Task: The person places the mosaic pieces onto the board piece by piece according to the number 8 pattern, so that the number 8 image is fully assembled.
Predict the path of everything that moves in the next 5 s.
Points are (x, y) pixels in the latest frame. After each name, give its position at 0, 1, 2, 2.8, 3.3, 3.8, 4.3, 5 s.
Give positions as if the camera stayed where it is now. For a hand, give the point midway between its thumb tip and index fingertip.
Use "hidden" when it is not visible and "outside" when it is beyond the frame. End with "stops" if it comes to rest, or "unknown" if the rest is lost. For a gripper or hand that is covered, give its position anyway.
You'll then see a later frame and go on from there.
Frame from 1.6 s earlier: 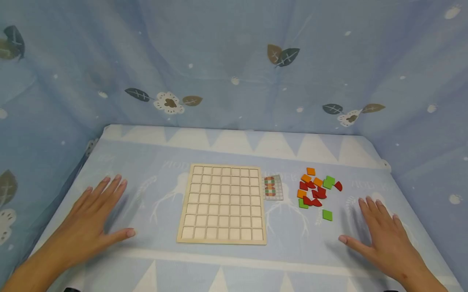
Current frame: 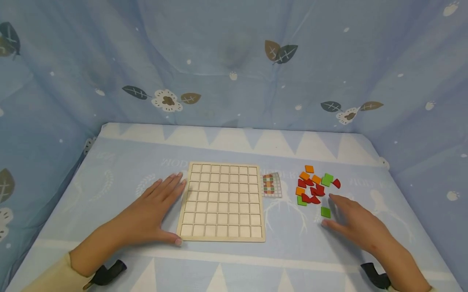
orange square tile: (300, 191) (300, 190) (300, 193) (241, 163) (225, 167) stops
right hand: (324, 212) (299, 194) (299, 194) (241, 163) (223, 164) (226, 165) (272, 162) (298, 184)

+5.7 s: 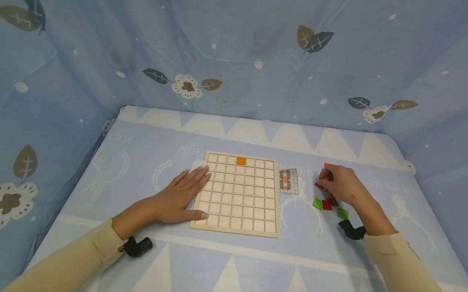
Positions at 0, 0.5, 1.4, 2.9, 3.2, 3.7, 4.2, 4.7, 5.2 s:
red quarter-circle tile: (318, 182) (292, 163) (250, 162) stops
green square tile: (343, 213) (343, 213) (343, 213) (343, 213) (343, 213) (344, 211) (340, 207) (293, 174) (256, 165)
right hand: (317, 182) (290, 161) (247, 159) (327, 191) (337, 209) (343, 215) (341, 206) (294, 174) (256, 162)

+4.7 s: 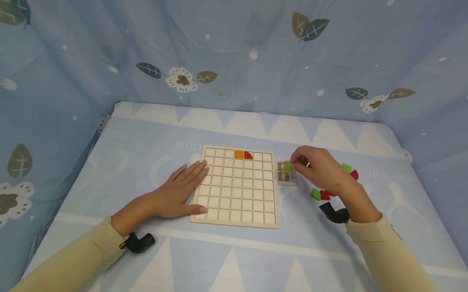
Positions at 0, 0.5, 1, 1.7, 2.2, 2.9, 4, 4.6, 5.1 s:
green square tile: (290, 167) (253, 159) (248, 162) stops
right hand: (291, 167) (253, 156) (246, 159) (253, 160) (291, 161) (316, 190) (319, 202) (323, 205) (325, 205)

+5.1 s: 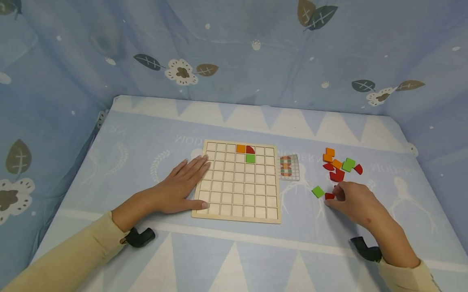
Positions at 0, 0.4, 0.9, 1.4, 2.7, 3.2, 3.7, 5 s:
red quarter-circle tile: (330, 196) (326, 189) (276, 170) (250, 168) stops
orange square tile: (337, 164) (337, 164) (337, 164) (337, 164) (337, 164) (337, 164) (337, 162) (310, 155)
right hand: (328, 202) (323, 197) (276, 174) (250, 173) (307, 168) (329, 177) (339, 166) (313, 156)

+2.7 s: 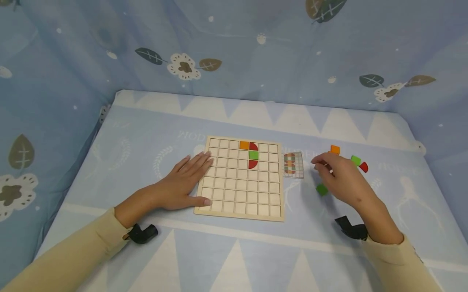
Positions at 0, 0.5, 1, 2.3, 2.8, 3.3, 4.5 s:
orange square tile: (342, 162) (342, 162) (342, 161) (315, 153) (250, 159) (243, 163) (243, 163)
right hand: (311, 166) (333, 176) (344, 164) (318, 154) (252, 158) (242, 160) (317, 176)

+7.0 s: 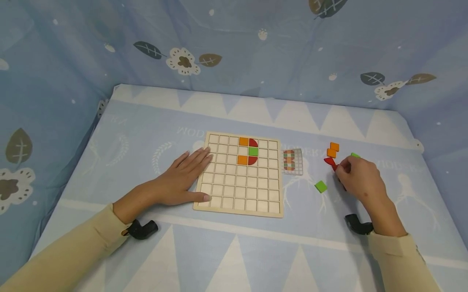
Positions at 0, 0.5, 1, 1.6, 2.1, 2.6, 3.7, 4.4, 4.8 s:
red quarter-circle tile: (334, 167) (323, 162) (253, 155) (232, 159) stops
right hand: (339, 171) (326, 160) (256, 152) (231, 155) (228, 158) (229, 159) (259, 160) (329, 164) (328, 162)

